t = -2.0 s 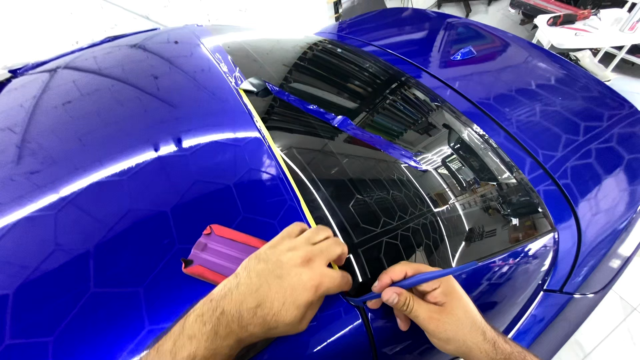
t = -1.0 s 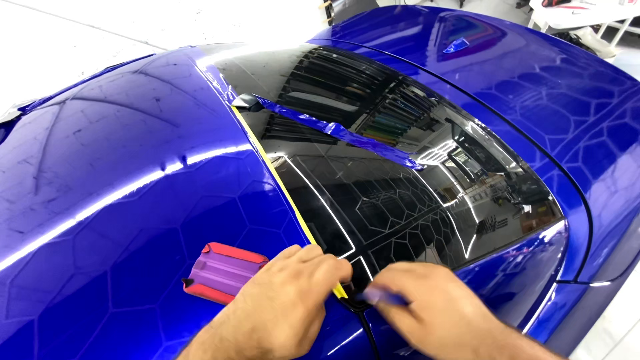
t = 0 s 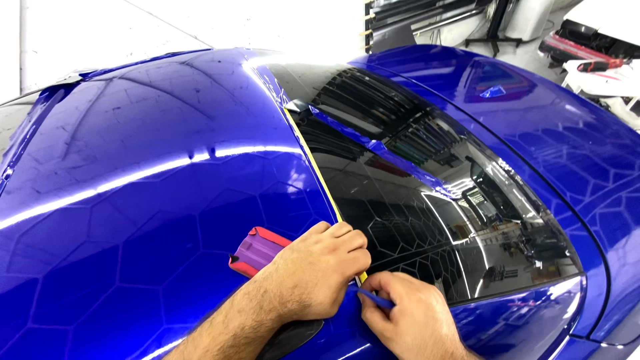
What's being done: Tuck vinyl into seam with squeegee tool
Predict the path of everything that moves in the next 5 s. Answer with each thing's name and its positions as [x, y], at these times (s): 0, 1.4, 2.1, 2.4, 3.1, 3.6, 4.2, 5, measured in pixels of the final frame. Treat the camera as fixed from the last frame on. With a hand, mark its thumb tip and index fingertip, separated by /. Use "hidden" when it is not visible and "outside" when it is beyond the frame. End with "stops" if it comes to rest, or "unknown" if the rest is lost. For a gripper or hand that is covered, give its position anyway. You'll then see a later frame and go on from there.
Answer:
blue plastic tucking squeegee: [380, 301] [415, 290] [418, 294] [432, 278] [465, 284] [365, 272] [365, 259] [366, 271]
left hand: [347, 278]/[352, 275] [336, 264]/[339, 258] [335, 253]/[354, 253] [339, 255]/[343, 258] [328, 267]/[335, 267] [323, 244]/[353, 241] [326, 242]/[348, 244] [321, 241]/[336, 242]
right hand: [363, 301]/[367, 296] [397, 285]/[391, 283] [404, 291]/[396, 289] [425, 271]/[416, 270] [441, 261]/[419, 264] [354, 272]/[357, 268] [356, 263]/[361, 263] [357, 273]/[354, 263]

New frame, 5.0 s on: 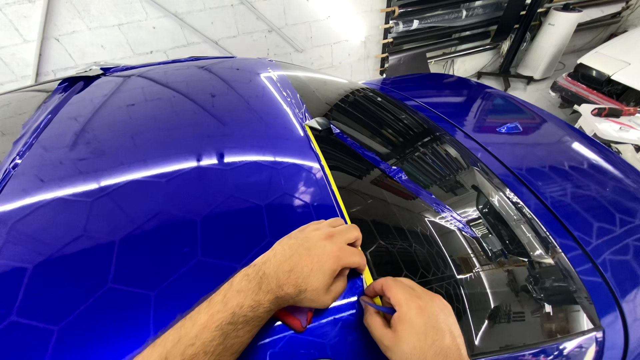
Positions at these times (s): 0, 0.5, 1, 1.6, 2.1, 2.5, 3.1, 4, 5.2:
blue plastic tucking squeegee: [382, 308] [460, 281] [433, 301] [436, 300] [429, 299] [428, 301] [424, 303] [423, 288] [423, 283]
left hand: [341, 274]/[356, 276] [345, 281]/[355, 280] [348, 281]/[361, 279] [349, 274]/[371, 256] [349, 274]/[363, 274] [351, 275]/[358, 272] [351, 287]/[363, 278] [354, 274]/[359, 261] [350, 266]/[355, 255]
right hand: [372, 310]/[369, 298] [459, 262]/[428, 284] [414, 302]/[418, 299] [421, 297]/[427, 298] [409, 297]/[416, 298] [409, 300]/[417, 301] [404, 303]/[413, 305] [406, 288]/[414, 289] [406, 281]/[417, 284]

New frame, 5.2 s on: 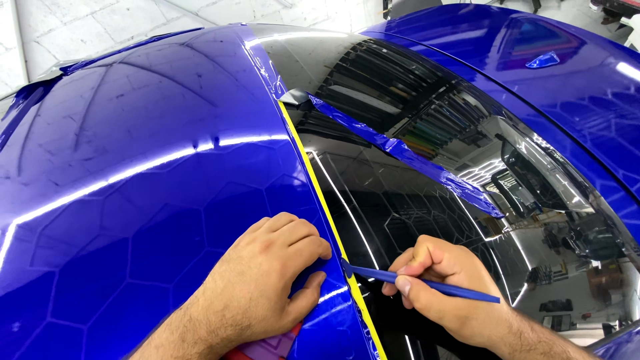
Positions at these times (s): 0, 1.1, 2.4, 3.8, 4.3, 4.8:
blue plastic tucking squeegee: [422, 284] [440, 254] [408, 195] [409, 195] [394, 227] [417, 186]
left hand: [322, 278]/[328, 263] [326, 281]/[332, 270] [328, 258]/[332, 256] [319, 250]/[333, 240] [331, 262]/[316, 252] [315, 234]/[332, 226]
right hand: [400, 282]/[414, 285] [422, 250]/[432, 252] [387, 196]/[395, 197] [390, 197]/[394, 197] [376, 232]/[378, 230] [397, 180]/[399, 183]

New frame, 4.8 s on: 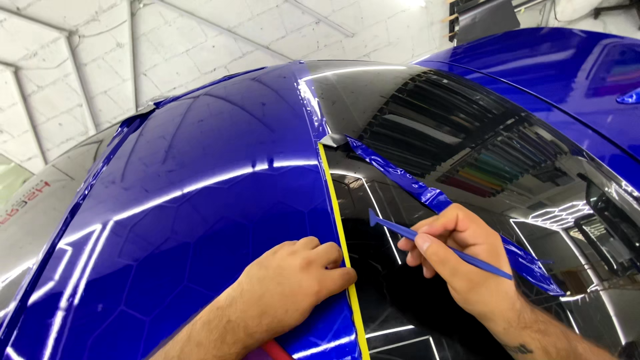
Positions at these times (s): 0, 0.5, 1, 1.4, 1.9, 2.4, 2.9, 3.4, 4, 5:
blue plastic tucking squeegee: [440, 247] [436, 246] [409, 286] [406, 289] [442, 262] [450, 241] [436, 249] [409, 272] [408, 281] [404, 279]
left hand: [330, 282]/[350, 275] [350, 271]/[335, 279] [332, 282]/[340, 272] [331, 271]/[335, 264] [322, 256]/[346, 255] [330, 266]/[351, 261] [328, 266]/[346, 263] [334, 257]/[343, 263] [322, 244]/[326, 244] [322, 250]/[337, 241]
right hand: [419, 238]/[421, 241] [414, 239]/[416, 239] [382, 284]/[394, 288] [383, 287]/[386, 288] [418, 257]/[430, 259] [431, 232]/[432, 231] [413, 244]/[412, 240] [389, 273]/[393, 275] [388, 281]/[392, 284] [383, 274]/[384, 278]

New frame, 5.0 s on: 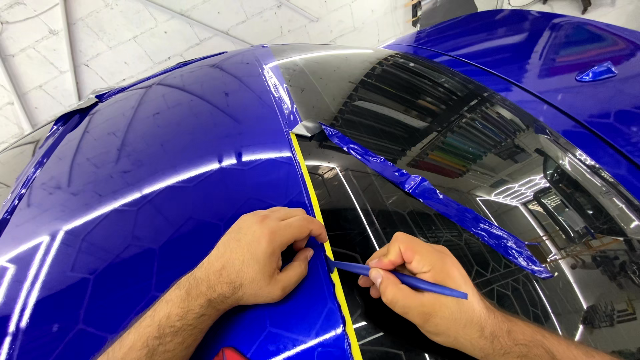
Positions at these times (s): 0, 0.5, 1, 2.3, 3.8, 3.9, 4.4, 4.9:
blue plastic tucking squeegee: [398, 279] [397, 285] [396, 297] [407, 262] [396, 275] [395, 276] [398, 264] [390, 245]
left hand: [306, 256]/[323, 244] [305, 257]/[326, 244] [307, 255]/[324, 256] [302, 253]/[315, 245] [312, 245]/[313, 247] [322, 244]/[311, 251] [315, 244]/[310, 233] [328, 248]/[316, 247]
right hand: [375, 276]/[376, 280] [375, 286]/[375, 285] [369, 296]/[375, 295] [377, 260]/[373, 262] [369, 274]/[364, 270] [369, 276]/[365, 271] [376, 262]/[371, 263] [360, 251]/[368, 254]

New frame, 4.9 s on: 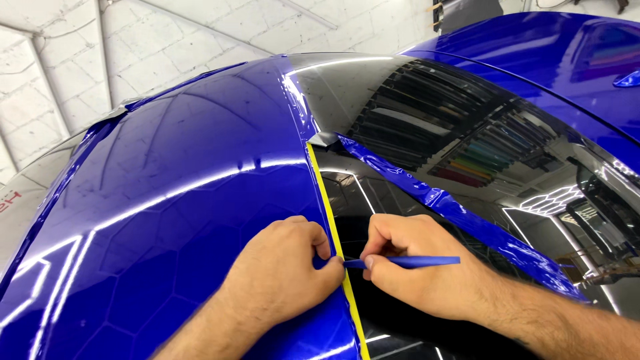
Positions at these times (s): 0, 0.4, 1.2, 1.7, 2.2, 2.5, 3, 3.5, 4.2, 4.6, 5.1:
blue plastic tucking squeegee: [400, 262] [412, 262] [404, 267] [411, 256] [411, 255] [409, 268] [413, 252] [412, 231] [412, 227] stops
left hand: [336, 262]/[324, 261] [333, 260]/[311, 270] [329, 266]/[320, 275] [321, 259]/[342, 254] [312, 258]/[333, 256] [312, 255]/[327, 260] [340, 247]/[324, 252] [337, 243]/[329, 256] [341, 242]/[333, 252] [334, 236]/[323, 246] [340, 237]/[331, 246]
right hand: [368, 268]/[376, 271] [385, 261]/[381, 267] [382, 266]/[380, 272] [383, 254]/[385, 260] [383, 252]/[385, 259] [384, 266]/[383, 270] [388, 250]/[388, 256] [392, 232]/[393, 235] [396, 225]/[394, 231] stops

